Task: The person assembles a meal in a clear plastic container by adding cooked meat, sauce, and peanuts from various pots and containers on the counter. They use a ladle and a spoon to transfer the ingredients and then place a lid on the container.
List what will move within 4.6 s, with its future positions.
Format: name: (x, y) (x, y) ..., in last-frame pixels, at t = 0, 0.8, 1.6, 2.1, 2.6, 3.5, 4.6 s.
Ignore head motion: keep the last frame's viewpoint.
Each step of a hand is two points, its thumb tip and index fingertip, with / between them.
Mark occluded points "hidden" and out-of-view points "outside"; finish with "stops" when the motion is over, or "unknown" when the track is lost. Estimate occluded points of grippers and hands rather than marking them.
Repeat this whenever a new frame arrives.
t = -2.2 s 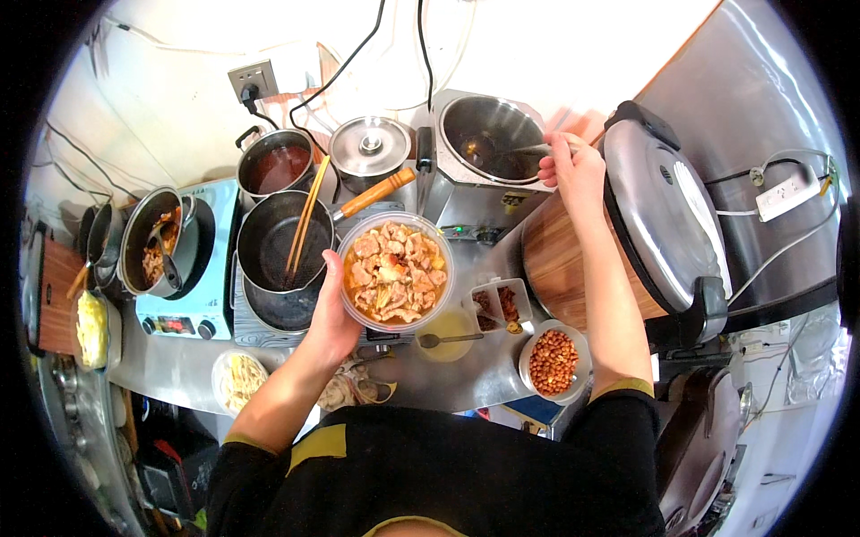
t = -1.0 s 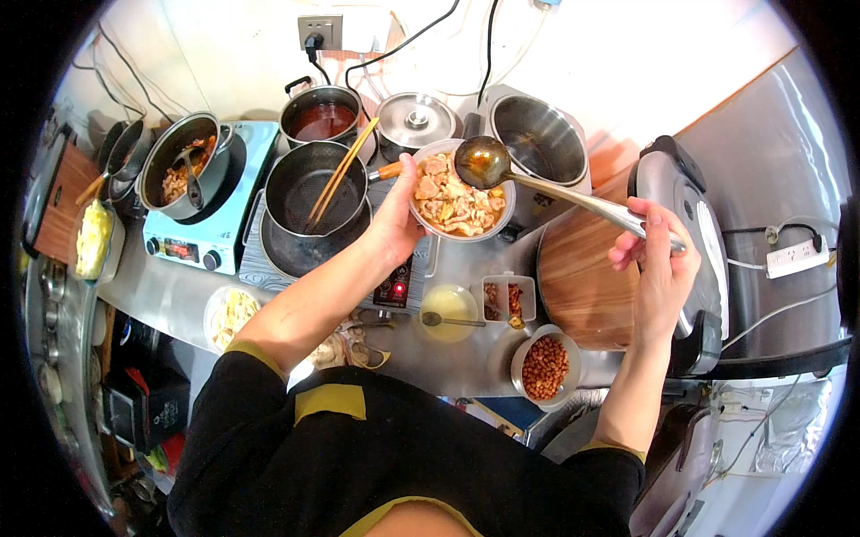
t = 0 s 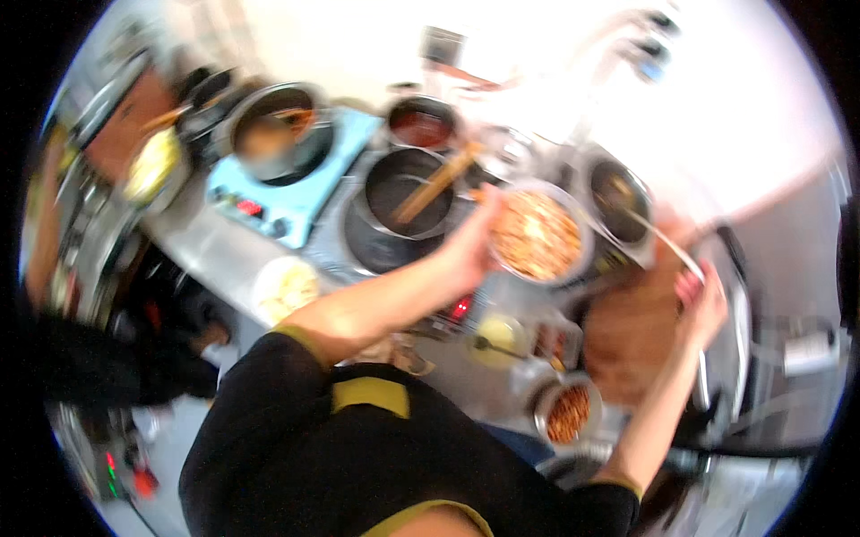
clear plastic container of meat: (539, 234) (227, 231) (217, 219) stops
left hand: (487, 184)/(527, 207) (177, 232)/(212, 225) (211, 258)/(225, 262) (92, 364)/(100, 373) unknown
right hand: (712, 271)/(702, 261) (633, 234)/(647, 216) (218, 276)/(222, 277) (209, 358)/(216, 360) (132, 366)/(136, 363) (108, 353)/(111, 350) (136, 370)/(135, 353)

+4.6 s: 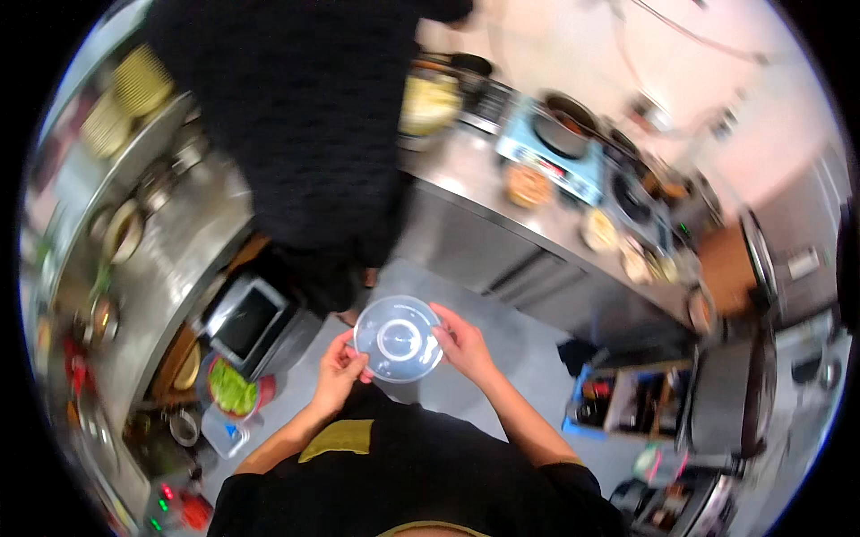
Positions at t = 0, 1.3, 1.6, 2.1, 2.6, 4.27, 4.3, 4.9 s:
clear round plastic lid: (398, 340) (537, 170) (528, 176) (541, 172) stops
clear plastic container with noodles and vegetables: (599, 231) (599, 231) (599, 231) (599, 231) (596, 227) (548, 142) (548, 141) (538, 145)
black-handled ladle: (588, 143) (588, 143) (588, 143) (588, 143) (588, 143) (606, 142) (602, 145) (598, 147)
left hand: (368, 355)/(361, 330) (523, 183)/(518, 160) (522, 198)/(516, 173) (570, 210)/(567, 205) (579, 206)/(573, 213) (535, 134)/(525, 144) (534, 134)/(525, 144) (521, 142)/(516, 147)
right hand: (437, 329)/(435, 308) (536, 182)/(543, 158) (524, 186)/(526, 166) (613, 214)/(612, 213) (617, 228)/(617, 235) (646, 144)/(631, 144) (644, 148)/(629, 147) (645, 173)/(634, 154)

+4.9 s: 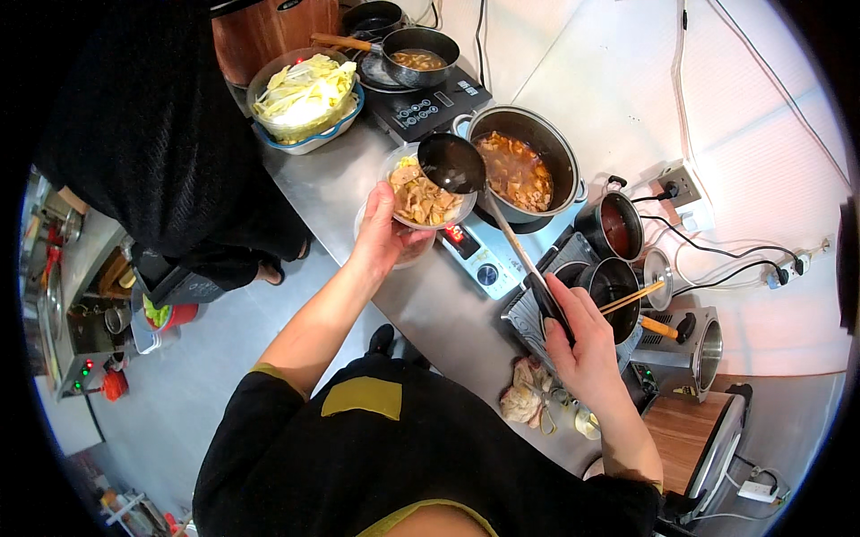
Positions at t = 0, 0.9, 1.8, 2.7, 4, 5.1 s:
clear plastic container with noodles and vegetables: (427, 188) (415, 181) (439, 187) (437, 190) (370, 262) (475, 298)
black-handled ladle: (507, 231) (540, 203) (532, 216) (546, 188) (540, 194) (540, 194)
left hand: (380, 181)/(399, 180) (360, 177)/(392, 176) (388, 171)/(416, 176) (386, 175)/(417, 177) (312, 258)/(345, 249) (433, 263)/(450, 265)
right hand: (551, 327)/(552, 282) (576, 222)/(563, 216) (601, 263)/(580, 243) (586, 273)/(588, 231) (478, 318)/(471, 315) (535, 414)/(549, 387)

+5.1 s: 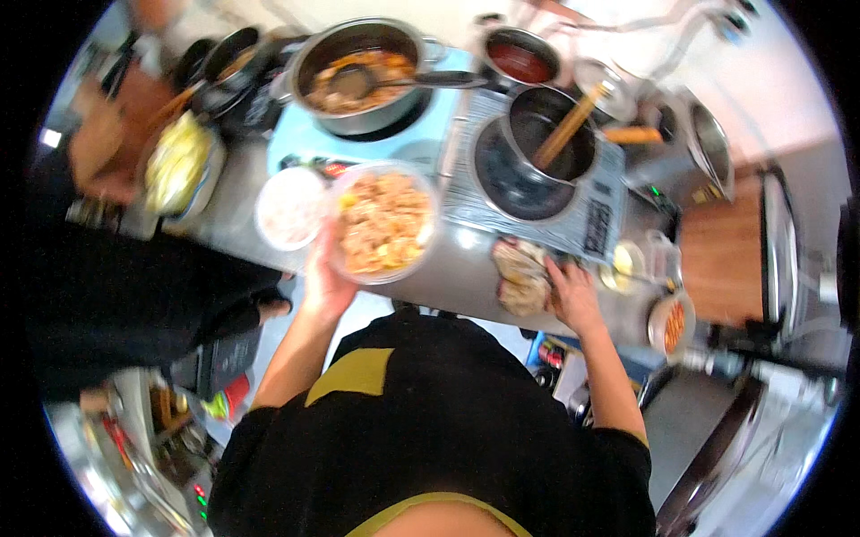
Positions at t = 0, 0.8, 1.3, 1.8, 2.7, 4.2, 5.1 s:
clear plastic container with noodles and vegetables: (382, 223) (363, 215) (356, 210) (319, 179) (299, 148) (294, 153) (284, 163)
gold-handled scissors: (562, 275) (448, 236) (405, 221) (383, 123) (347, 83) (309, 159) (299, 171)
left hand: (320, 220)/(353, 206) (304, 230)/(342, 207) (292, 226)/(332, 201) (258, 191)/(295, 172) (243, 160)/(280, 147) (237, 177)/(278, 157) (227, 184)/(275, 164)
right hand: (553, 294)/(550, 260) (472, 254)/(456, 217) (436, 230)/(414, 200) (422, 138)/(385, 106) (385, 85)/(354, 67) (355, 149)/(328, 135) (346, 168)/(309, 147)

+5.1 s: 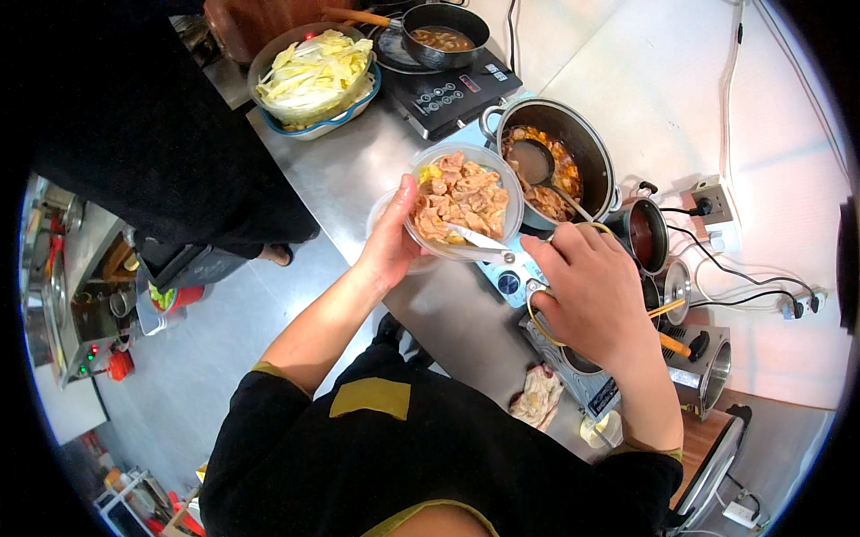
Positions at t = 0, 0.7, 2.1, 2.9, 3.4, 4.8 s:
clear plastic container with noodles and vegetables: (461, 200) (462, 210) (444, 229) (414, 188) (455, 200) (452, 203)
black-handled ladle: (567, 199) (567, 199) (567, 199) (595, 198) (595, 210) (600, 209)
gold-handled scissors: (519, 262) (545, 207) (486, 335) (483, 341) stops
left hand: (403, 174)/(440, 183) (403, 182)/(441, 187) (384, 211)/(417, 205) (356, 174)/(395, 169) (407, 184)/(429, 181) (405, 192)/(425, 185)
right hand: (546, 286)/(535, 246) (567, 243)/(565, 201) (492, 351)/(497, 333) (620, 250)/(625, 220) (633, 252)/(623, 241) (647, 251)/(634, 239)

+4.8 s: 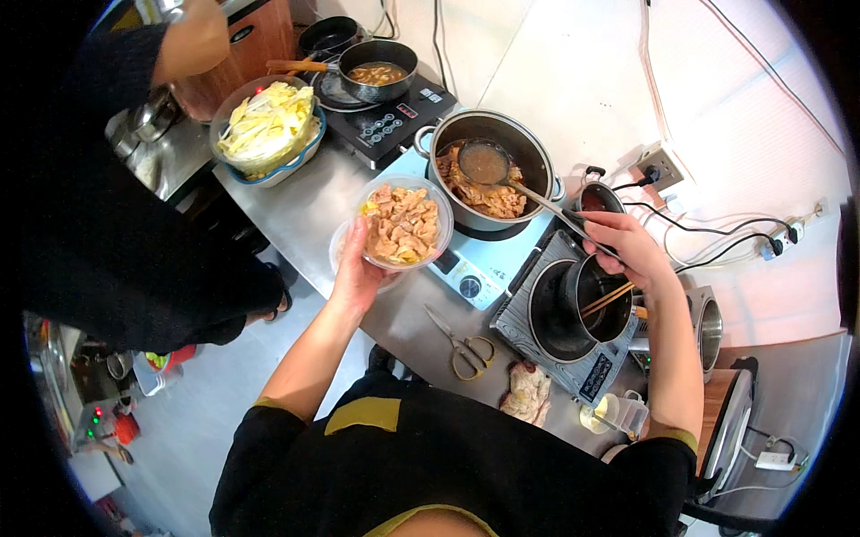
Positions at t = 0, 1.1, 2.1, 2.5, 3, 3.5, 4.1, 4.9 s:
clear plastic container with noodles and vegetables: (402, 223) (513, 221) (555, 254) (567, 254) (574, 255) (576, 262) (574, 254) (552, 270)
black-handled ladle: (540, 200) (658, 251) (636, 254) (655, 264) (652, 289) (659, 289) (650, 304) (632, 244)
left hand: (356, 220)/(377, 211) (462, 203)/(493, 200) (524, 235)/(539, 234) (540, 235)/(557, 235) (545, 236)/(554, 232) (546, 243)/(562, 236) (545, 238)/(557, 230) (517, 259)/(537, 253)
right hand: (591, 227)/(578, 219) (666, 310)/(674, 286) (654, 271)/(649, 273) (688, 292)/(679, 285) (693, 339)/(683, 319) (698, 342)/(688, 322) (684, 363)/(683, 336) (645, 272)/(646, 263)

